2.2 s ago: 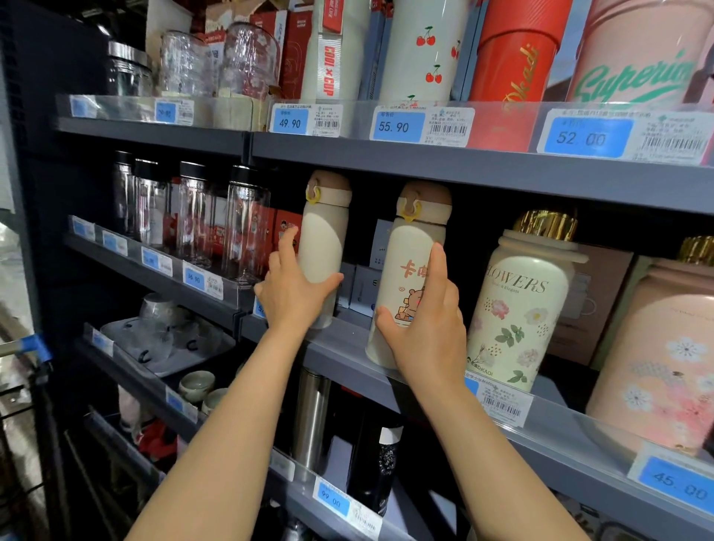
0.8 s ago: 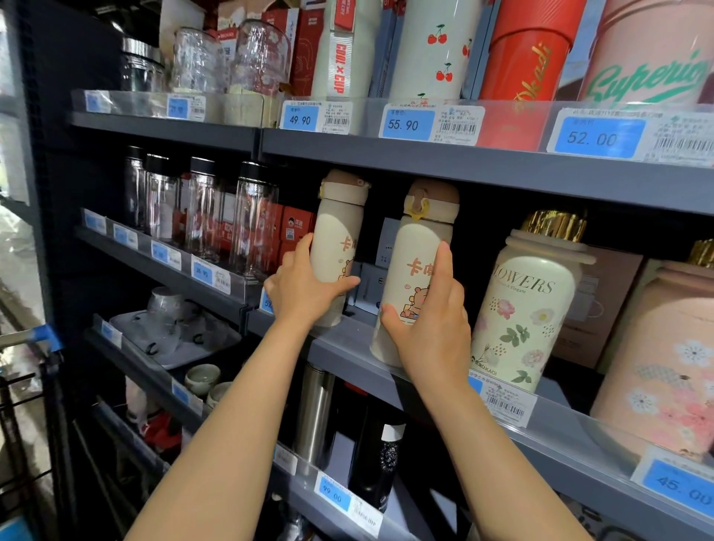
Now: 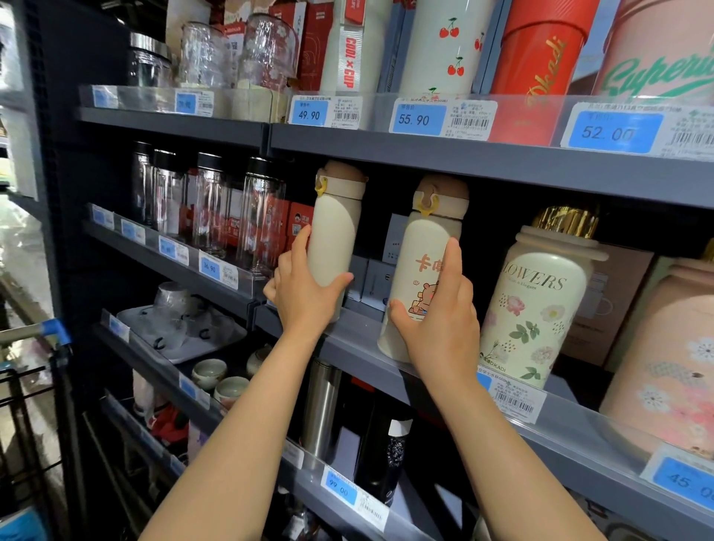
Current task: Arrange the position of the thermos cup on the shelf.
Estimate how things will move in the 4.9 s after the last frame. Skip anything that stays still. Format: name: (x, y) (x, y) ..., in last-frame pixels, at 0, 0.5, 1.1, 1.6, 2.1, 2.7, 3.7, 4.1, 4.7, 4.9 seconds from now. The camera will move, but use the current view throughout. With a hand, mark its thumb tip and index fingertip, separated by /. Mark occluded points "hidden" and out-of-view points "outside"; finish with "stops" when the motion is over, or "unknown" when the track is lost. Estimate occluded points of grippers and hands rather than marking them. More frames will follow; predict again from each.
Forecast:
pale green floral thermos with gold cap: (539, 301) (539, 301) (539, 301) (539, 301) (539, 301) (537, 302) (535, 295) (530, 299) (523, 297) (537, 299)
pink floral thermos with gold cap: (672, 357) (672, 357) (672, 357) (672, 357) (672, 357) outside outside stops
left hand: (350, 270)/(303, 224) (336, 271)/(298, 228) (339, 271)/(303, 235) (326, 288)/(304, 258) (464, 362)/(458, 339) (582, 327)/(516, 249) (548, 306)/(509, 264) (557, 324)/(498, 258) (568, 323)/(496, 261) (561, 331)/(508, 266)
right hand: (392, 300)/(455, 240) (392, 298)/(453, 237) (385, 297)/(455, 242) (390, 309)/(457, 244) (511, 404)/(527, 357) (671, 397)/outside (511, 348)/(584, 287) (518, 346)/(591, 271) (517, 346)/(574, 275) (524, 341)/(568, 291)

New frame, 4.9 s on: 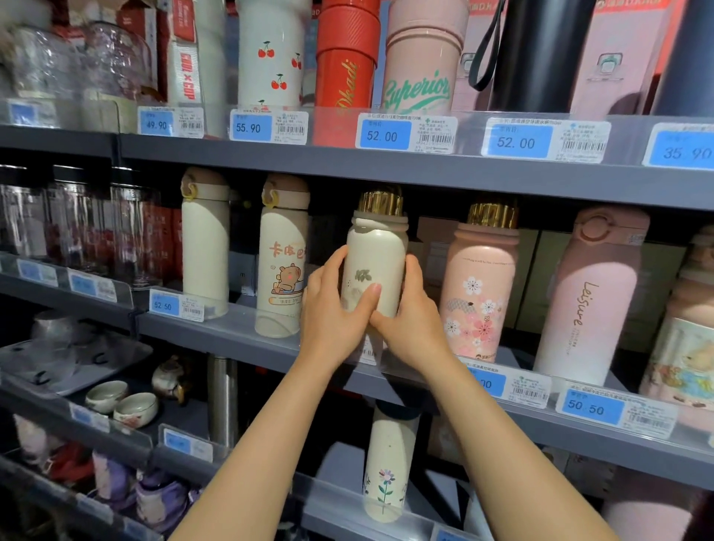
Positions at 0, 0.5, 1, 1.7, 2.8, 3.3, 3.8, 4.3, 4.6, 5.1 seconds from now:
pink floral thermos with gold cap: (479, 286) (479, 286) (478, 285) (468, 287) (470, 285) (471, 285) (464, 285) stops
left hand: (383, 289)/(348, 244) (382, 298)/(349, 248) (381, 307)/(344, 262) (384, 312)/(347, 274) (401, 310)/(343, 267) (400, 312)/(344, 270) (404, 311)/(342, 269) (406, 311)/(345, 269) (422, 318)/(386, 282) (628, 334)/(556, 278)
right hand: (365, 302)/(395, 258) (430, 309)/(457, 257) (448, 312)/(517, 249) (436, 306)/(512, 263) (438, 322)/(510, 262) (442, 315)/(511, 262) (433, 314)/(501, 270) (429, 317)/(504, 267) (541, 347)/(596, 302) outside

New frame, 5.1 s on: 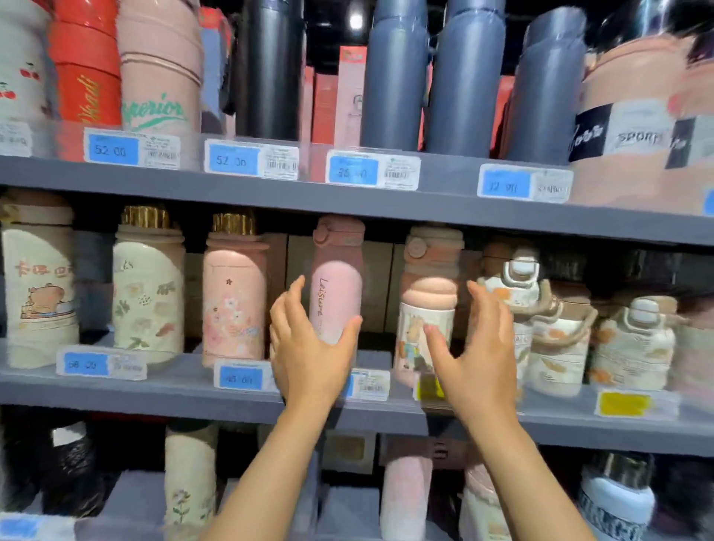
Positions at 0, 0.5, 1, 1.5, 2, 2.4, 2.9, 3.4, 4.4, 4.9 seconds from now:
short leaf-print thermos with brown lid: (561, 338) (561, 338) (561, 338) (561, 338) (561, 338) (561, 338) (561, 338) (561, 338) (560, 341) (580, 338)
left hand: (354, 318)/(299, 277) (360, 321)/(311, 283) (357, 322)/(299, 280) (356, 329)/(301, 282) (352, 325)/(301, 286) (350, 329)/(307, 288) (347, 332)/(310, 289) (347, 331)/(311, 291) (536, 348)/(517, 295) (535, 350)/(512, 297)
right hand: (432, 325)/(466, 283) (393, 334)/(443, 273) (401, 335)/(443, 276) (403, 335)/(443, 279) (409, 338)/(453, 270) (407, 342)/(450, 268) (383, 351)/(433, 291) (391, 348)/(431, 288) (547, 306)/(547, 281) (590, 325)/(566, 302)

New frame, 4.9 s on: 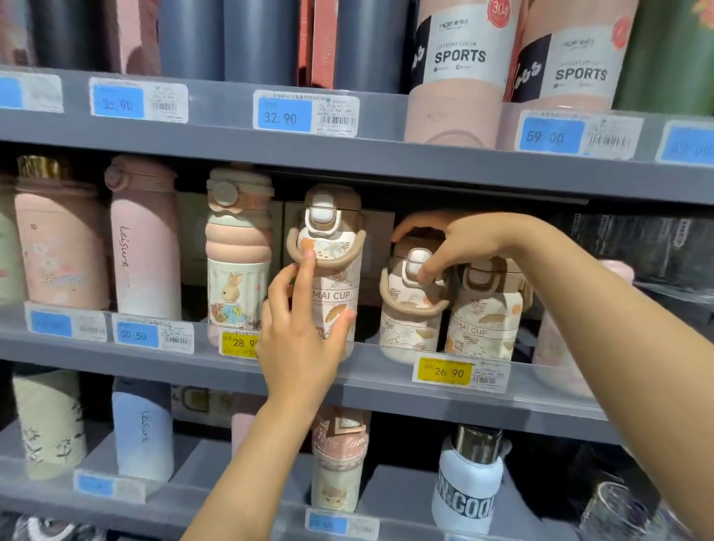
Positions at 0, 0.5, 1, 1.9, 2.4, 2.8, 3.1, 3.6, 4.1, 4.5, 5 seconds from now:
short leaf-print thermos with brown lid: (486, 315) (486, 315) (486, 315) (485, 306) (495, 303) (494, 300) (485, 301) (487, 301) (502, 303) stops
left hand: (350, 309)/(309, 248) (348, 313)/(309, 254) (346, 318)/(312, 254) (456, 355)/(449, 316) (507, 333)/(475, 277) (517, 315)/(487, 256) (525, 320)/(480, 265) (525, 324)/(480, 270) (537, 317)/(494, 234) (518, 327)/(500, 263) (468, 315)/(457, 285)
right hand: (415, 284)/(403, 259) (354, 257)/(366, 188) (314, 264)/(335, 191) (488, 284)/(505, 242) (488, 302)/(493, 239) (514, 315)/(502, 243) (546, 268)/(524, 239) (535, 268)/(538, 220) (557, 274)/(544, 259) (546, 302)/(532, 288) (528, 314)/(526, 298)

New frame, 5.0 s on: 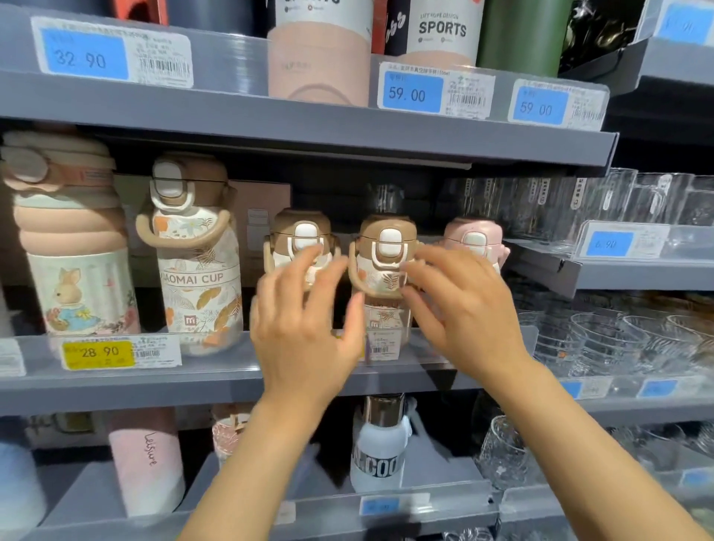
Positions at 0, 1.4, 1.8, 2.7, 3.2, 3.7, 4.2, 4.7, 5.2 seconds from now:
short pink thermos with carry handle: (473, 268) (469, 284) (465, 284) (469, 281) (473, 281) (475, 283) (474, 284) (470, 282) (465, 276)
left hand: (352, 288)/(339, 258) (490, 251)/(490, 208) (479, 258)/(482, 219) (482, 252)/(490, 211) (471, 259)/(482, 234) (511, 275)/(484, 225) (535, 336)/(504, 220) (518, 329)/(502, 227) (372, 379)/(364, 359)
right hand: (410, 280)/(409, 264) (495, 274)/(503, 225) (494, 255)/(499, 219) (499, 257)/(514, 199) (506, 245)/(501, 198) (512, 272)/(503, 243) (506, 316)/(491, 292) (501, 307)/(493, 293) (445, 366)/(445, 335)

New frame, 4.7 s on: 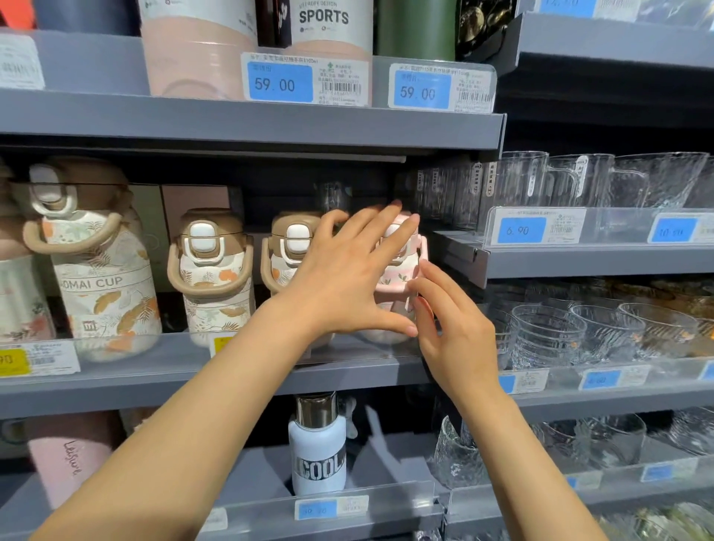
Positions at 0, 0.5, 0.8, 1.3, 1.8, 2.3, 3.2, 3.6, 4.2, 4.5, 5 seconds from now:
left hand: (421, 322)/(411, 218) (265, 378)/(261, 359) (20, 487)/(36, 473) outside outside outside outside outside outside outside outside
right hand: (417, 301)/(409, 286) (346, 363)/(351, 331) (143, 456)/(150, 422) outside outside outside outside outside outside outside outside

